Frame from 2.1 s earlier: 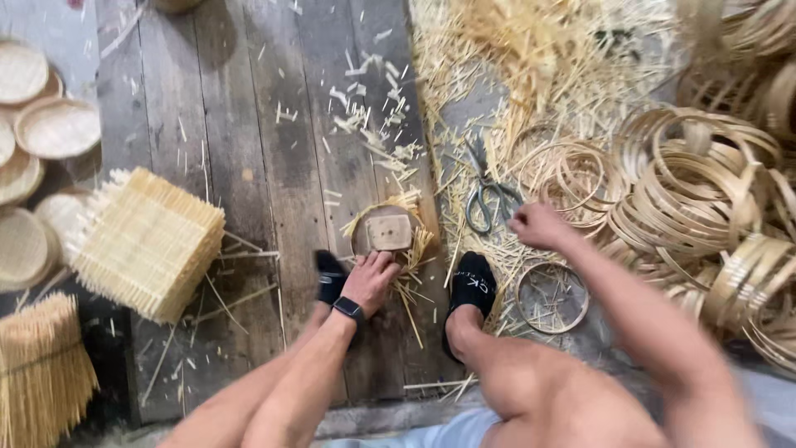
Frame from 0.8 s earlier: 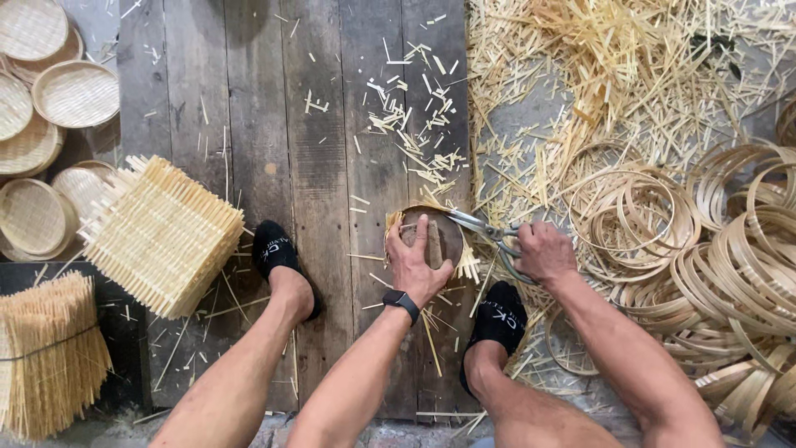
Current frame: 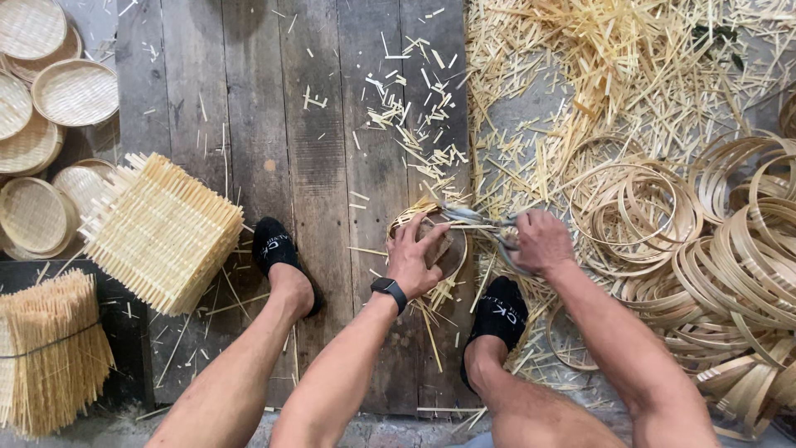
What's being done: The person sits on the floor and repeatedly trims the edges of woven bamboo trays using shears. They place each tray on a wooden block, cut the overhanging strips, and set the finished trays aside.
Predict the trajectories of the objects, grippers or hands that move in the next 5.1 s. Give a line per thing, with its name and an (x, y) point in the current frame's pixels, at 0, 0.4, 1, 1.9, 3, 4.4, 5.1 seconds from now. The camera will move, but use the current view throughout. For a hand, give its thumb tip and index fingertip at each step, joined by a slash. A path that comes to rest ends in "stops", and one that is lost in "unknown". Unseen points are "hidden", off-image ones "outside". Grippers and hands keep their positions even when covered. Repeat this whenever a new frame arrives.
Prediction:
metal shears: (493, 228) (492, 230) (480, 231) (485, 236) (489, 238) (521, 209) (523, 208)
round wooden mold with block handle: (432, 244) (430, 244) (437, 251) (434, 253) (428, 251) (431, 264) (431, 264)
small round woven bamboo tray: (428, 246) (426, 246) (429, 251) (429, 254) (422, 253) (424, 260) (436, 266)
left hand: (434, 271)/(446, 227) (453, 255)/(403, 217) (441, 281)/(440, 220) (445, 274)/(416, 223) (454, 265)/(424, 226) (403, 226)/(391, 219) (410, 227)/(404, 223)
right hand: (510, 235)/(529, 228) (502, 240)/(524, 228) (509, 241)/(515, 229) (509, 243)/(517, 234) (504, 242)/(519, 236) (514, 247)/(547, 223) (471, 261)/(478, 262)

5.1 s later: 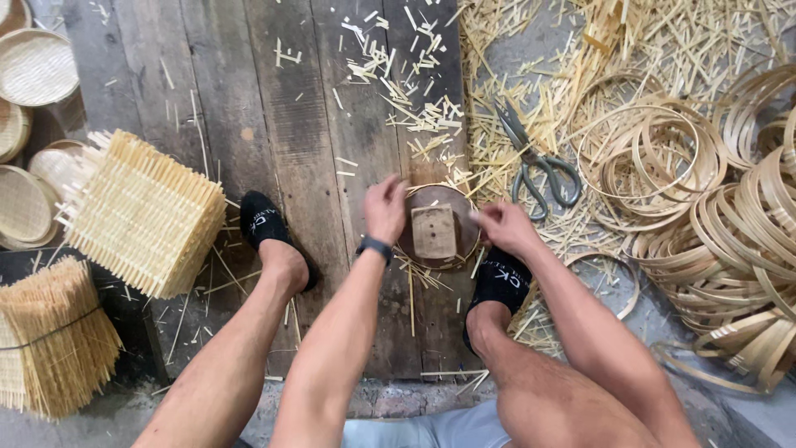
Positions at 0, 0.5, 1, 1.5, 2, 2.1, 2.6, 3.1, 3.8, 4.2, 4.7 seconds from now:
round wooden mold with block handle: (435, 229) (435, 228) (432, 214) (442, 230) (475, 232) (469, 233) (389, 210) (399, 202) hidden hidden hidden
small round woven bamboo tray: (438, 225) (439, 227) (433, 212) (426, 202) (360, 90) outside hidden hidden hidden hidden hidden
woven bamboo mat for a tray: (143, 209) (143, 209) (143, 209) (143, 209) (143, 209) (143, 209) (143, 209) (129, 199) (410, 204) (400, 207) (395, 209)
left hand: (408, 186)/(401, 181) (401, 223)/(398, 218) (412, 236)/(415, 233) (408, 207)/(415, 198) (339, 151)/(337, 144) (360, 142)/(356, 133) (341, 189)/(330, 174) (151, 198)/(145, 185) (387, 227)/(357, 201) (358, 216)/(344, 201) (325, 201)/(300, 183)
right hand: (474, 219)/(482, 219) (477, 218)/(478, 220) (467, 224)/(464, 239) (454, 228)/(469, 216) (501, 225)/(485, 222) (491, 226)/(477, 222) (438, 214)/(433, 217) (463, 221)/(454, 229) (449, 203)/(451, 196) (468, 196)/(482, 185) (630, 190)/(621, 190)

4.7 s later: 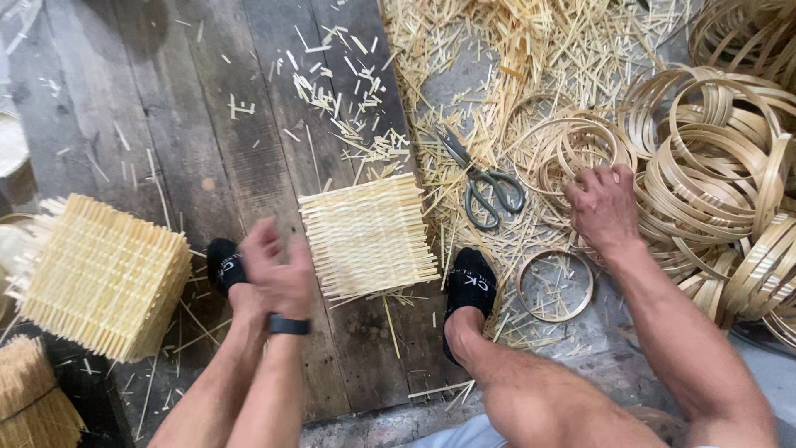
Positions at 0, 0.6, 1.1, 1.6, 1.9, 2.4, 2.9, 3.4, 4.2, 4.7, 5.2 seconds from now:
woven bamboo mat for a tray: (368, 238) (368, 238) (368, 238) (368, 238) (368, 238) (368, 238) (368, 238) (368, 238) (360, 235) (375, 219) (376, 238)
thin bamboo hoop: hidden (427, 289) (424, 307) (346, 192) (367, 242) (370, 226) (376, 230) (377, 226) (369, 232) (386, 227) (384, 238)
left hand: (297, 238)/(271, 224) (395, 213)/(405, 197) (326, 187)/(349, 251) (251, 196)/(281, 207) (312, 199)/(310, 226) (325, 224)/(323, 217) (336, 238)/(330, 235) (338, 236)/(329, 231) (340, 217)/(334, 211) (363, 194)/(367, 191) (359, 195)/(363, 198)
right hand: (574, 192)/(567, 193) (430, 245)/(408, 205) (365, 254)/(359, 248) (419, 140)/(395, 167) (403, 175)/(425, 204) (409, 205)/(414, 201) (411, 203)/(414, 199) (409, 203)/(414, 198) (372, 265)/(358, 207) (377, 282)/(357, 236) (383, 193)/(388, 212)

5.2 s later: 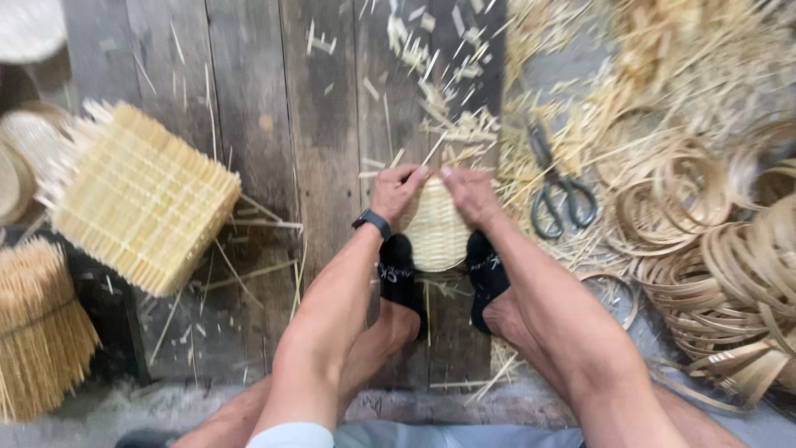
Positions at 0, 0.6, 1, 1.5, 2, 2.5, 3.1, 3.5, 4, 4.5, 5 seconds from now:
metal shears: (555, 184) (555, 184) (546, 185) (537, 235) (516, 217) (512, 209) (513, 206) (503, 199) (503, 199) (500, 203) (494, 200)
round wooden mold with block handle: hidden (435, 214) (446, 228) (450, 205) (452, 207) (448, 210) (451, 213) (451, 218) (442, 216) (449, 219) (448, 222)
woven bamboo mat for a tray: (437, 224) (445, 230) (451, 233) (453, 204) (451, 210) (450, 212) (449, 215) (448, 219) (443, 217) (448, 220) (447, 223)
left hand: (424, 171)/(424, 173) (425, 255)/(444, 241) (464, 255)/(439, 193) (462, 229)/(436, 171) (459, 239)/(438, 180) (475, 228)/(422, 187) (452, 240)/(435, 184) (441, 249)/(448, 191) (460, 240)/(438, 187) (454, 241)/(429, 186) (439, 250)/(443, 186)
right hand: (446, 174)/(444, 194) (561, 224)/(568, 215) (538, 213)/(566, 194) (526, 251)/(551, 241) (529, 236)/(546, 227) (516, 226)/(541, 214) (520, 207)/(542, 206) (526, 204)/(536, 197) (518, 210)/(540, 199) (509, 210)/(530, 197) (511, 206)/(530, 197)

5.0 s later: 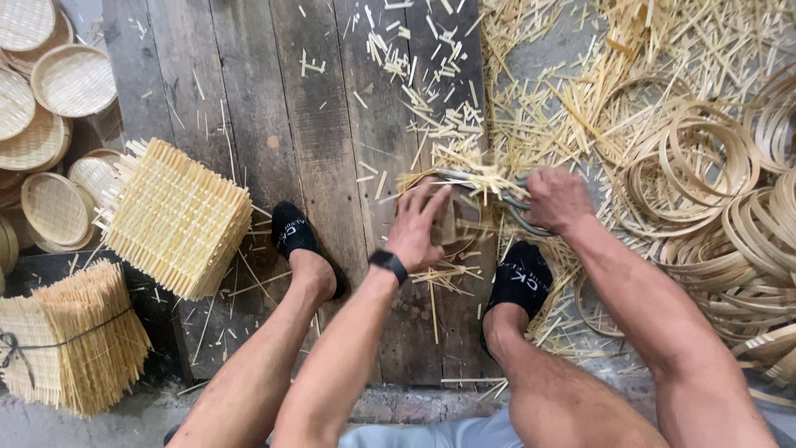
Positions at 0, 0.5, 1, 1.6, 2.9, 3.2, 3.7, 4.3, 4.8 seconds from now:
metal shears: (502, 193) (512, 191) (510, 191) (528, 192) (557, 166) stops
round wooden mold with block handle: (450, 217) (444, 215) (441, 213) (443, 214) (456, 227) (453, 220) (450, 209) (467, 215) (516, 230)
woven bamboo mat for a tray: (444, 215) (440, 215) (437, 213) (438, 214) (454, 226) (456, 224) (451, 212) (444, 199) (391, 142)
left hand: (444, 245)/(440, 181) (442, 242)/(435, 185) (466, 235)/(451, 193) (452, 249)/(457, 204) (419, 222)/(414, 219) (417, 217)/(414, 216) (433, 232)/(435, 233) (439, 212)/(434, 196) (370, 167)/(371, 161)
right hand: (523, 198)/(543, 187) (535, 193)/(548, 191) (519, 203)/(543, 183) (546, 193)/(560, 203) (492, 225)/(494, 226) (495, 222)/(493, 226) (482, 231)/(479, 241) (476, 217)/(483, 210) (543, 222)/(520, 201)

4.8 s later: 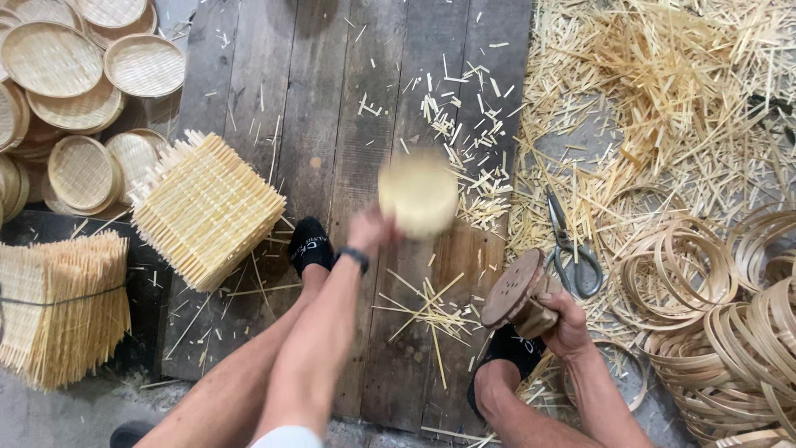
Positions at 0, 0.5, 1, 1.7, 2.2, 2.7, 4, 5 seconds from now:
round wooden mold with block handle: (522, 299) (462, 274) (442, 261) (442, 260) (441, 260) (443, 273) hidden hidden
square woven bamboo mat: (209, 209) (209, 209) (208, 195) (214, 202) (264, 148) (380, 198) (436, 268) (444, 287)
left hand: (395, 211)/(396, 206) (437, 241)/(433, 237) (251, 223)/(228, 205) (181, 231)/(180, 235) (209, 172)/(212, 182) (322, 204)/(300, 189) (429, 313)/(441, 275) (459, 253)/(477, 254)
right hand: (545, 297)/(526, 274) (499, 270)/(478, 270) (474, 272)/(464, 277) (484, 280)/(470, 294) (485, 281)/(473, 291) (511, 270)/(496, 266) (572, 262)/(581, 261) (564, 303)/(580, 265)

